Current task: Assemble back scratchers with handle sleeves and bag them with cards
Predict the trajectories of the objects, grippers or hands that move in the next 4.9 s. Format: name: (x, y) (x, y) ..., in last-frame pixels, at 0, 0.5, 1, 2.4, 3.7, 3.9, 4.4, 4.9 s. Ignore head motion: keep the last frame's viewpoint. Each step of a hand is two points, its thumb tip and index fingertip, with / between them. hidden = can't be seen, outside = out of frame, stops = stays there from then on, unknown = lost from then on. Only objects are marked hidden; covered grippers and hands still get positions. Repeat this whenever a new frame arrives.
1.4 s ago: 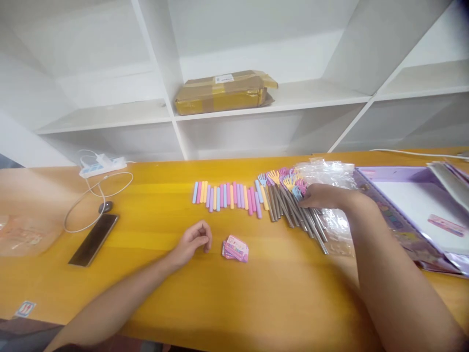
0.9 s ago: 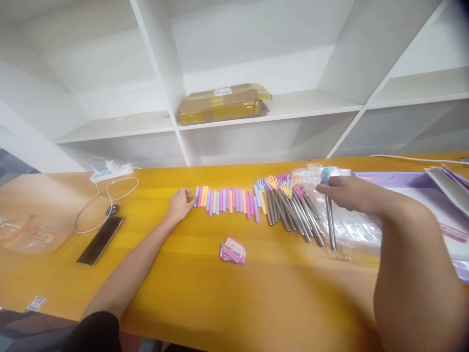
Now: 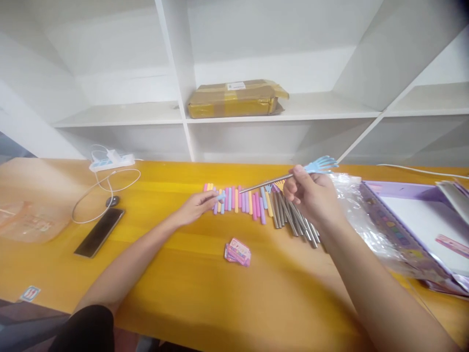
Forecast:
telescopic back scratcher with blue claw: (286, 177) (271, 186) (270, 188) (253, 200) (243, 214) (241, 214) (243, 210) (231, 207)
blue handle sleeve: (215, 198) (215, 205) (211, 193) (202, 208) (212, 217) (211, 217) (216, 213) (213, 210)
left hand: (219, 199)/(220, 206) (222, 207)/(224, 211) (216, 194)/(223, 198) (214, 210)/(218, 203) (226, 219)/(226, 213) (226, 219)/(226, 214) (221, 218)/(228, 210) (216, 215)/(223, 208)
right hand: (293, 166)/(289, 179) (282, 172)/(284, 186) (281, 180)/(273, 187) (279, 187)/(272, 196) (261, 204)/(253, 213) (260, 206)/(252, 214) (254, 209)/(250, 207) (251, 209)/(253, 198)

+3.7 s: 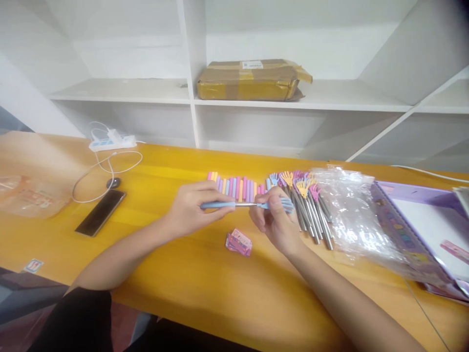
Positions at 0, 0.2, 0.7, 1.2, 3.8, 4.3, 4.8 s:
telescopic back scratcher with blue claw: (251, 204) (249, 204) (251, 200) (238, 196) (309, 151) (307, 153) (279, 164)
blue handle sleeve: (218, 205) (217, 206) (222, 202) (219, 199) (150, 146) (150, 147) (192, 164)
left hand: (233, 208)/(234, 202) (234, 209)/(234, 203) (227, 207)/(234, 199) (222, 204)/(229, 197) (149, 145)/(154, 144) (146, 149)/(154, 146) (188, 168)/(194, 165)
right hand: (273, 196)/(262, 205) (271, 197)/(261, 206) (266, 200)/(260, 198) (260, 200)/(264, 189) unknown

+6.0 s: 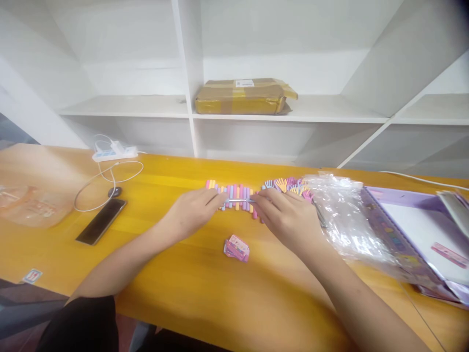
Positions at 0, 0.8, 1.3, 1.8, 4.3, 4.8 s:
telescopic back scratcher with blue claw: (240, 200) (239, 202) (240, 197) (319, 165) (273, 157) (276, 154)
blue handle sleeve: (224, 200) (222, 201) (218, 195) (244, 164) (145, 151) (144, 150)
left hand: (216, 202)/(223, 198) (218, 200)/(224, 199) (211, 193)/(218, 193) (167, 156)/(168, 152) (151, 152)/(150, 153) (148, 151)/(149, 150)
right hand: (263, 200)/(257, 202) (267, 202)/(258, 205) (273, 196)/(264, 198) (394, 160)/(388, 167) unknown

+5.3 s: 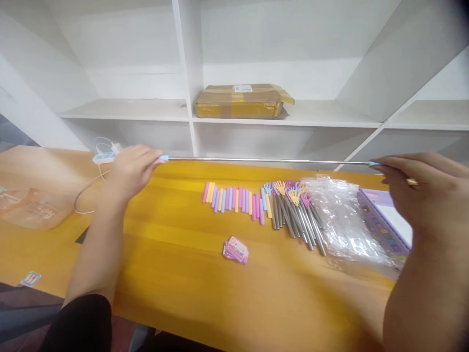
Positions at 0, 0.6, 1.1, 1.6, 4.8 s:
telescopic back scratcher with blue claw: (269, 160) (238, 198) (238, 199) (238, 198) (266, 170)
blue handle sleeve: (160, 158) (223, 198) (222, 199) (222, 196) (185, 173)
left hand: (163, 159)/(164, 158) (223, 201)/(221, 198) (223, 201)/(220, 198) (220, 199)/(219, 197) (185, 177)/(188, 175)
right hand: (376, 163)/(371, 159) (264, 199)/(251, 200) (255, 200)/(251, 200) (261, 198)/(251, 195) unknown

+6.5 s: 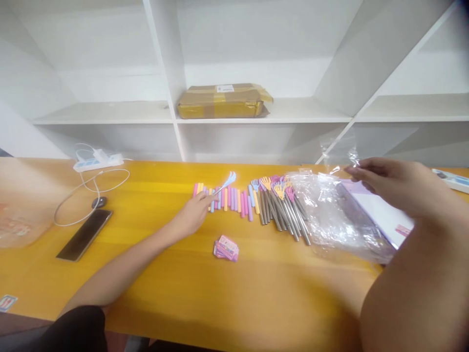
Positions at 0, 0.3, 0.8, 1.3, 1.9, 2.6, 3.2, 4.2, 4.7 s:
telescopic back scratcher with blue claw: (220, 189) (229, 201) (216, 198) (248, 187) (239, 207) (246, 205) (254, 198) (259, 197) (253, 204)
blue handle sleeve: (208, 198) (215, 217) (214, 212) (233, 204) (263, 205) (309, 208) (330, 222) (341, 224) hidden
clear plastic bag: (343, 186) (263, 203) (219, 197) (211, 193) (150, 167) (164, 177) (174, 185) (175, 190) (161, 197)
left hand: (208, 204)/(219, 202) (228, 221)/(231, 222) (233, 229)/(224, 235) (231, 223)/(221, 227) (174, 173)/(177, 182) (185, 181)/(189, 190) (188, 184)/(193, 190) (193, 187)/(194, 194) (190, 190)/(193, 194)
right hand: (349, 171)/(350, 176) (265, 187)/(267, 192) (224, 198)/(223, 202) (249, 187)/(241, 191) (249, 210)/(237, 204) (250, 205)/(244, 204) (257, 202)/(254, 205) (263, 203)/(256, 201) (255, 204)/(255, 212)

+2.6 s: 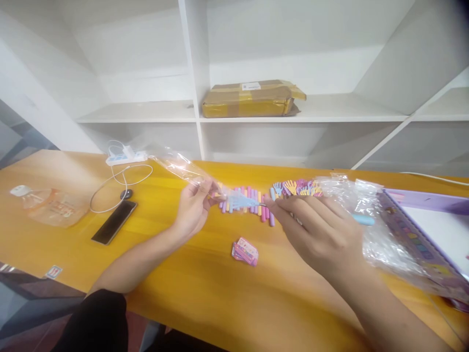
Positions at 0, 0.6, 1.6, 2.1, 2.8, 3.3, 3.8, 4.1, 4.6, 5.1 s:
telescopic back scratcher with blue claw: (275, 207) (284, 201) (291, 200) (283, 207) (278, 210) (250, 194) (219, 198) (212, 192) (213, 191) (216, 187)
blue handle sleeve: (355, 218) (386, 237) (403, 241) hidden hidden (282, 202) (254, 211) (241, 202) (234, 208) (230, 203)
clear plastic bag: (191, 173) (200, 182) (200, 187) (188, 192) (191, 188) (177, 185) (186, 186) (194, 184) (214, 191) (222, 193)
left hand: (212, 179)/(214, 187) (214, 181)/(217, 188) (218, 184)/(218, 192) (217, 188)/(218, 192) (230, 195)/(225, 197) (223, 185)/(217, 184) (234, 200)/(233, 199) (230, 194)/(229, 194) (243, 210)/(244, 210) (237, 200)/(237, 205)
right hand: (279, 208)/(273, 206) (288, 206)/(284, 209) (296, 208)/(288, 205) (286, 208)/(285, 217) (284, 209)/(278, 212) (287, 209)/(285, 204) (264, 217)/(259, 209) (271, 213)/(267, 213) (258, 225)/(263, 218) (266, 231)/(266, 234)

